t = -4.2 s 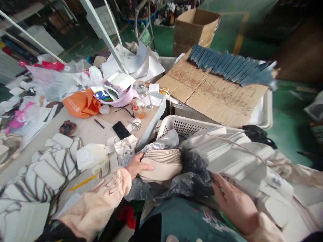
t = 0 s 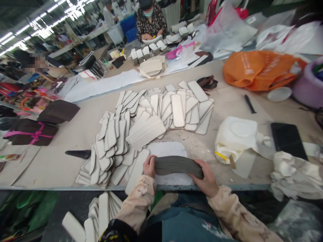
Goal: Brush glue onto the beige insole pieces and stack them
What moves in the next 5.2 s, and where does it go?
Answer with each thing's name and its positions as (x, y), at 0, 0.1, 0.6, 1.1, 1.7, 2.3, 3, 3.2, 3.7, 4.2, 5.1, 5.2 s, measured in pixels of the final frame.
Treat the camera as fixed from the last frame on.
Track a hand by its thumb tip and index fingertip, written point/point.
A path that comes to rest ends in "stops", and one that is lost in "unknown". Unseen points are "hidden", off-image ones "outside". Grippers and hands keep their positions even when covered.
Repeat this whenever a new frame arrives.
stack of beige insole pieces: (178, 166) (176, 172) (174, 172) (171, 164) (169, 163) (169, 167) (170, 167) (170, 166) stops
yellow glue brush: (222, 157) (222, 157) (222, 157) (222, 157) (222, 157) (246, 154) (236, 158) (232, 157) (232, 155) (234, 154) (237, 156) (242, 153)
right hand: (191, 173)/(195, 162) (192, 176)/(194, 165) (191, 180)/(197, 164) (188, 163)/(195, 152) (216, 170)/(228, 162) (243, 151)/(244, 157) (233, 156)/(234, 154) (227, 165)/(234, 154) (238, 168)/(232, 161) (257, 160)/(249, 155) (232, 154)/(234, 159) (236, 152)/(236, 158)

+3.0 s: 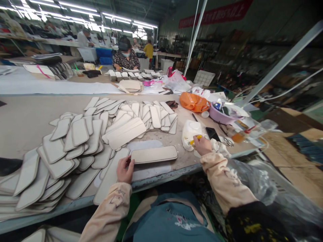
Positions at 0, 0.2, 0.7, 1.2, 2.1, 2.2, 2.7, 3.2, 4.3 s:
right hand: (194, 137)/(194, 139) (192, 144)/(194, 138) (197, 147)/(194, 144) (204, 139)/(201, 138) (193, 137)/(194, 142) (195, 135)/(195, 141) (192, 139)/(195, 142) (200, 145)/(203, 138) (193, 138)/(194, 141)

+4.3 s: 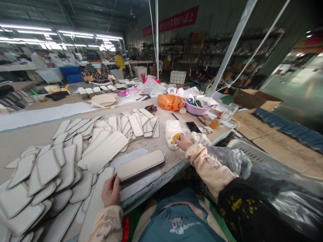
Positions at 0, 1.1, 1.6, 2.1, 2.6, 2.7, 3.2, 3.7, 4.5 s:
yellow glue brush: (176, 138) (178, 138) (180, 140) (182, 141) (185, 136) (185, 136) (158, 154) (134, 162) (169, 149)
right hand: (174, 137)/(175, 139) (177, 139)/(175, 139) (179, 141)/(177, 139) (180, 143)/(179, 141) (182, 136)/(182, 134) (185, 134)/(186, 133) (164, 150)/(163, 151) (135, 157)/(137, 159) (170, 145)/(172, 147)

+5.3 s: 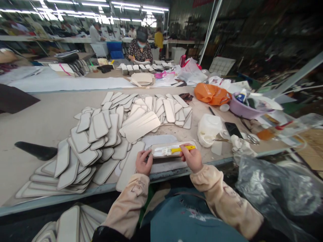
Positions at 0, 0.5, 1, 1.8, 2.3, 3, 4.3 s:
stack of beige insole pieces: (172, 151) (175, 150) (172, 151) (169, 152) (175, 150) (188, 149) (188, 149)
yellow glue brush: (178, 150) (208, 149) (214, 142) (173, 149) (209, 127) (220, 124) (216, 127)
left hand: (151, 155)/(151, 150) (151, 155)/(151, 150) (151, 155)/(150, 151) (151, 155)/(151, 151) (151, 155)/(151, 151) (139, 139)/(138, 131) (127, 122)/(127, 123)
right hand: (180, 145)/(180, 149) (210, 145)/(208, 148) (226, 141)/(222, 143) (175, 145)/(175, 147) (220, 126)/(213, 127) (227, 125)/(225, 126) (218, 126)/(214, 125)

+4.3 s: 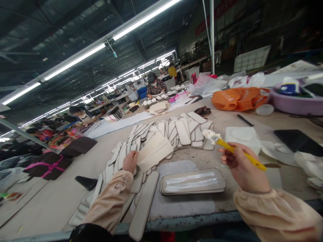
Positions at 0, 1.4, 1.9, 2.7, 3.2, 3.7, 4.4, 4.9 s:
yellow glue brush: (233, 149) (218, 170) (217, 172) (217, 171) (225, 168) (224, 169) (217, 175) (213, 176)
single beige insole piece: (155, 158) (189, 180) (188, 181) (188, 181) (190, 182) (190, 181) (174, 171) (175, 170)
left hand: (137, 153)/(139, 154) (168, 177)/(165, 171) (168, 177)/(165, 172) (167, 183)/(165, 176) (167, 182)/(166, 175) (166, 182)/(164, 177) (155, 156)/(154, 151) (147, 152)/(143, 146)
right hand: (235, 148)/(230, 145) (215, 177)/(215, 174) (214, 178)/(214, 175) (214, 177)/(214, 175) (216, 177)/(219, 170) (217, 177)/(221, 172) (205, 184)/(212, 177) (200, 184)/(209, 177)

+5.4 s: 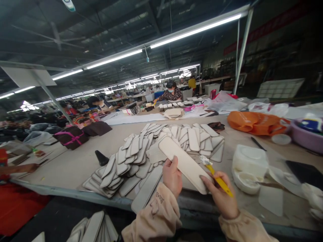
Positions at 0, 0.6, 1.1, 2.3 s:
yellow glue brush: (217, 177) (219, 180) (220, 178) (226, 180)
single beige insole piece: (184, 163) (185, 165) (179, 162) (172, 170)
left hand: (179, 157)/(178, 156) (179, 157)/(179, 156) (173, 156)/(171, 154) (168, 175)/(171, 168)
right hand: (204, 178)/(214, 177) (206, 180)/(216, 179) (208, 182)/(217, 180) (211, 186)/(222, 183)

